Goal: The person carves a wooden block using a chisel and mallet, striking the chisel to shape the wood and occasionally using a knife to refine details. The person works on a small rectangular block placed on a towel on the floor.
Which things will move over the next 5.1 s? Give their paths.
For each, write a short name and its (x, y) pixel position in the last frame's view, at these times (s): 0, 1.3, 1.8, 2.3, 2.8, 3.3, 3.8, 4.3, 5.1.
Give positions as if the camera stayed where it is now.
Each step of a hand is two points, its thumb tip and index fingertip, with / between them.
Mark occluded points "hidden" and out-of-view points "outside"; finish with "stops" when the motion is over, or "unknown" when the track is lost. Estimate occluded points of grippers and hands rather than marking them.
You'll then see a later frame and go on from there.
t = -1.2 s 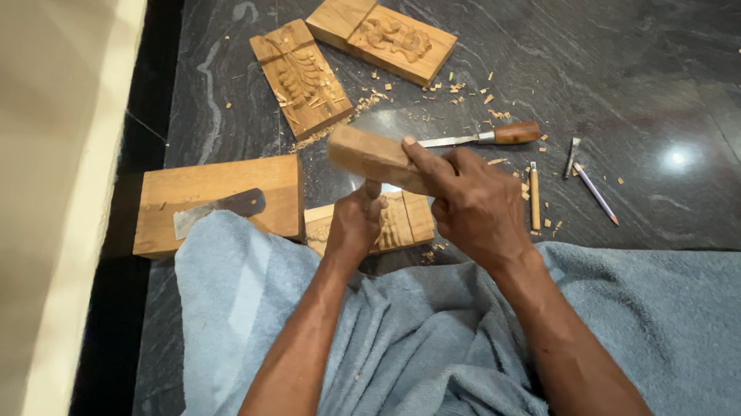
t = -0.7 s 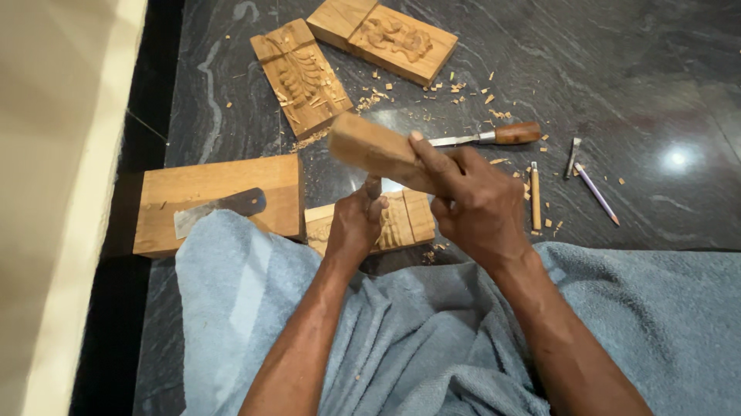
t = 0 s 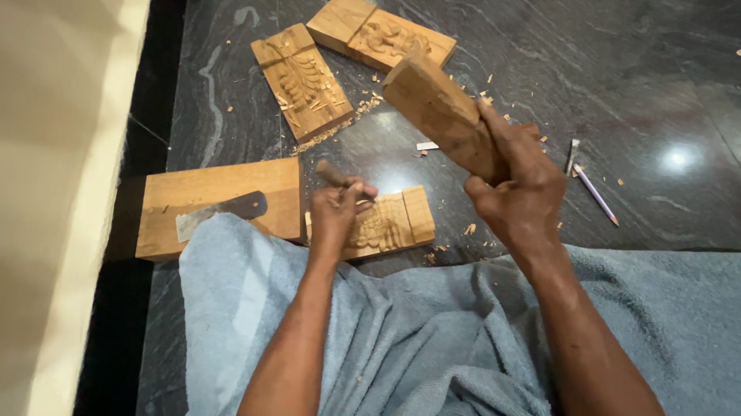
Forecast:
wooden block mallet: (452, 124) (419, 136) (401, 150) (392, 171) (433, 134) (425, 132) (410, 154) (460, 196) (448, 196)
small wooden-handled carving chisel: (345, 185) (366, 188) (368, 191) (367, 198) (340, 188) (366, 191) (352, 188) (364, 184) (356, 146)
left hand: (358, 184)/(366, 185) (376, 194)/(375, 194) (381, 196)/(376, 197) (382, 198)/(375, 198) (358, 186)/(365, 185) (377, 198)/(377, 199) (365, 187)/(368, 180) (376, 193)/(377, 190) (370, 167)/(376, 162)
right hand: (475, 174)/(485, 105) (453, 187)/(450, 117) (439, 188)/(424, 131) (438, 191)/(399, 150) (465, 184)/(462, 116) (460, 178)/(456, 114) (448, 193)/(437, 129) (468, 225)/(478, 180) (453, 230)/(468, 183)

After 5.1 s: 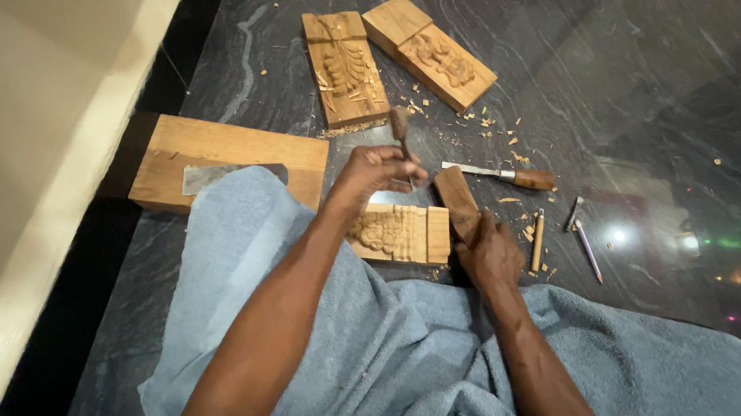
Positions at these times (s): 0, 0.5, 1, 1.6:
wooden block mallet: (463, 213) (477, 219) (477, 219) hidden
small wooden-handled carving chisel: (403, 141) (353, 134) (424, 151) hidden
pale partly carved wooden block: (387, 232) (382, 225) (378, 220) (378, 220)
left hand: (412, 164)/(416, 162) (376, 131)/(379, 156) (432, 151)/(435, 131) (474, 191)/(474, 171)
right hand: (459, 245)/(485, 205) (410, 232)/(436, 205) (485, 223)/(508, 192) (480, 248)/(499, 216)

